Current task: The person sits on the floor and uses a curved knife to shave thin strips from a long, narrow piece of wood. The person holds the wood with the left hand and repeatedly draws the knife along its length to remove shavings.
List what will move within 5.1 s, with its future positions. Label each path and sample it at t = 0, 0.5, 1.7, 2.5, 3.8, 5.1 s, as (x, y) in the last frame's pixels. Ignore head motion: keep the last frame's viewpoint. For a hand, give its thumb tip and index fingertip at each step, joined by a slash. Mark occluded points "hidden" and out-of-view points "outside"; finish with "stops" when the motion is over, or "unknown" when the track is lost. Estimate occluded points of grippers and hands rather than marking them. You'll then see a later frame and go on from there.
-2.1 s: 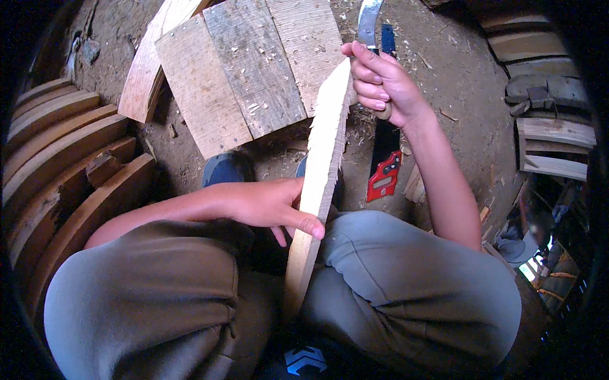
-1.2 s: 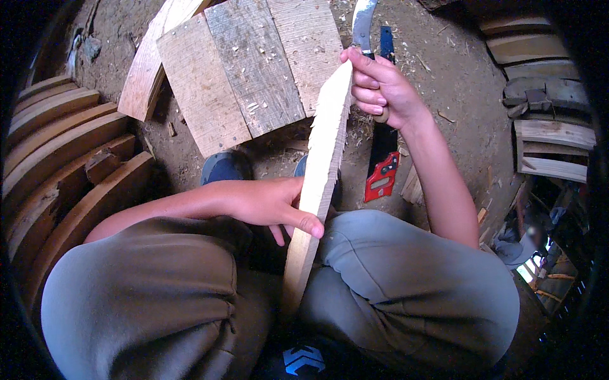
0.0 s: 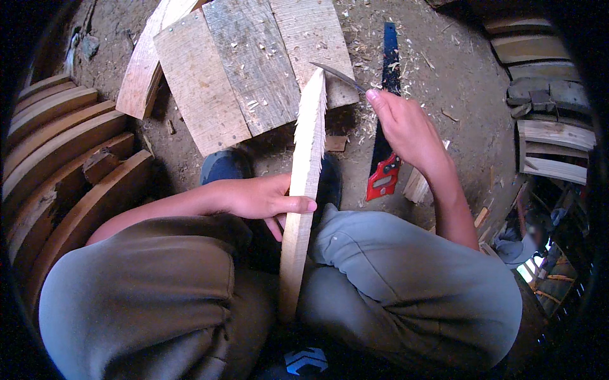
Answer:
long pointed piece of pale wood: (304, 187) (304, 187) (304, 187) (303, 188) (302, 186) (324, 184)
curved knife: (363, 90) (358, 91) (360, 87) (358, 91) (362, 93) (376, 51)
left hand: (318, 203)/(311, 212) (316, 204)/(311, 205) (316, 204)/(313, 204) (315, 204)/(311, 203) (311, 203)/(310, 205) (332, 224)/(325, 216)
right hand: (375, 92)/(384, 112) (371, 94)/(382, 114) (370, 91)/(380, 111) (367, 97)/(380, 114) (374, 96)/(385, 115) (370, 58)/(349, 64)

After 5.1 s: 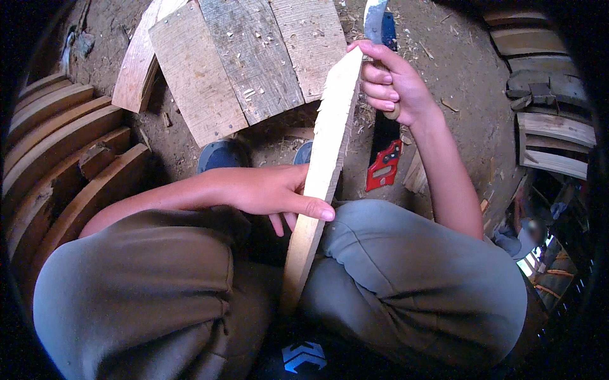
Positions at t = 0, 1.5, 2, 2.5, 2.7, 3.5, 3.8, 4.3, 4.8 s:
long pointed piece of pale wood: (323, 173) (311, 174) (308, 172) (308, 172) (304, 174) (301, 178) (301, 175) (292, 177) (294, 178)
curved knife: (374, 38) (369, 45) (372, 44) (377, 45) (380, 47) (352, 77) (353, 91) (347, 101) (350, 106)
left hand: (332, 213)/(324, 205) (320, 204)/(313, 205) (316, 204)/(313, 205) (312, 207)/(312, 204) (312, 202)/(310, 204) (310, 186)/(305, 185) (307, 185)/(306, 186) (297, 188)/(299, 185) (302, 192)/(297, 193)
right hand: (368, 45)/(346, 51) (354, 56)/(346, 58) (354, 59)/(339, 48) (359, 58)/(344, 49) (361, 57)/(354, 56) (360, 80)/(366, 98) (362, 94)/(366, 111) (355, 107)/(368, 122) (352, 114)/(368, 127)

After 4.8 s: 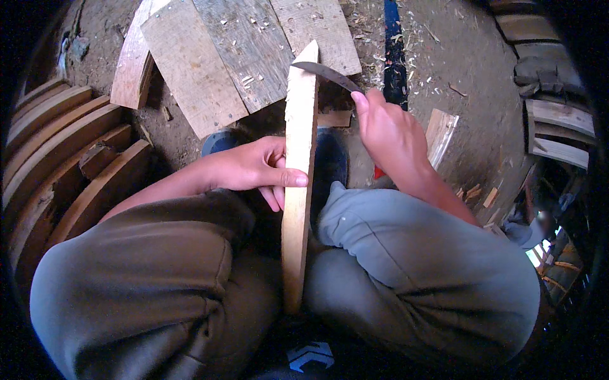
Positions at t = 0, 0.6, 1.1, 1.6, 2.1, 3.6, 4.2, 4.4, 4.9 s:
long pointed piece of pale wood: (299, 166) (300, 168) (286, 168) (280, 170) (278, 170) (264, 153) (255, 151) (245, 160) (243, 160)
curved knife: (355, 89) (354, 36) (346, 88) (335, 81) (332, 81) (371, 29) (366, 10) (393, 14) (355, 20)
small wooden stool with three-plank top: (244, 45) (244, 45) (244, 45) (244, 45) (244, 45) (265, 49) (264, 54) (282, 48) (292, 98)
left hand: (306, 180)/(303, 182) (307, 183)/(304, 183) (298, 185)/(299, 180) (295, 175)/(299, 167) (293, 177)/(297, 169) (276, 207)/(290, 196) (264, 199)/(285, 192) (248, 217)/(275, 205) (253, 213)/(277, 201)
right hand: (357, 98)/(374, 111) (361, 45)/(376, 62) (351, 96)/(368, 111) (342, 89)/(355, 101) (330, 89)/(350, 98) (342, 43)/(349, 46) (342, 34)/(340, 35) (364, 29)/(360, 27) (348, 46)/(337, 39)

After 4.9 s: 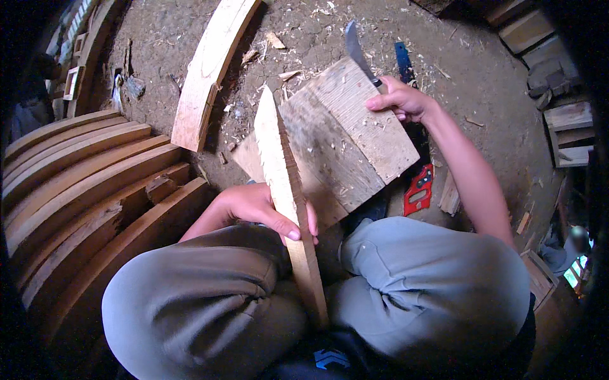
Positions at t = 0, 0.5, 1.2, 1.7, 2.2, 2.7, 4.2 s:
long pointed piece of pale wood: (290, 201) (302, 208) (297, 201) (297, 202) (298, 205) (296, 206) (301, 212)
curved knife: (373, 78) (345, 74) (327, 112) (321, 109) (316, 110) (299, 103) (305, 103)
small wooden stool with three-plank top: (328, 150) (321, 155) (312, 157) stops
left hand: (296, 241)/(315, 233) (310, 220)/(318, 216) (304, 208)/(314, 211) (302, 210)/(314, 215) (303, 209)/(316, 216) (300, 214)/(312, 214) (298, 213)/(310, 209)
right hand: (369, 104)/(361, 96) (341, 104)/(345, 93) (332, 115)/(351, 118) (330, 117)/(345, 119) (339, 121)/(342, 121) (316, 115)/(319, 110) (317, 115)/(331, 119)

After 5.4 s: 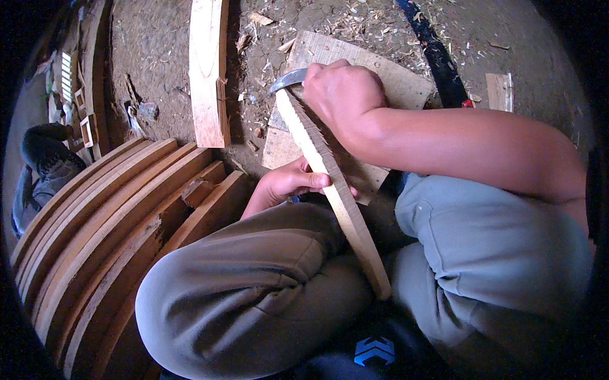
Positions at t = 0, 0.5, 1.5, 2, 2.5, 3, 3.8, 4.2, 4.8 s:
curved knife: (305, 75) (306, 66) (309, 73) (311, 78) (286, 73) (311, 73) (295, 57) (306, 71) (276, 49)
right hand: (335, 88)/(335, 80) (332, 74)/(339, 73) (328, 84)/(345, 83) (337, 88)/(343, 85) (310, 81)/(314, 77) (321, 78)/(343, 79) (349, 75)/(348, 69) (333, 73)/(338, 76) (282, 63)/(301, 55)

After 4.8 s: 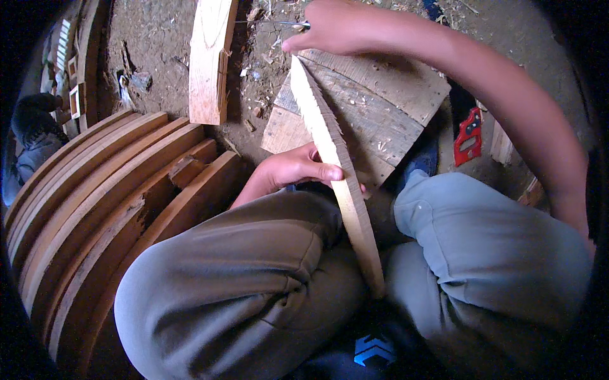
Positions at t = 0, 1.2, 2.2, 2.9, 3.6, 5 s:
long pointed piece of pale wood: (342, 170) (337, 169) (336, 168) (340, 168) (351, 156) (349, 160)
curved knife: (296, 25) (288, 13) (281, 26) (301, 17) (320, 7) (357, 39)
left hand: (342, 178)/(357, 167) (338, 185)/(354, 173) (339, 190)/(358, 174) (339, 185)/(358, 152) (352, 180)/(374, 145) (360, 188)/(378, 184)
right hand: (300, 40)/(321, 35) (284, 36)/(309, 39) (278, 42)/(299, 48) (286, 35)/(297, 43) (308, 22)/(305, 25) (365, 39)/(387, 48)

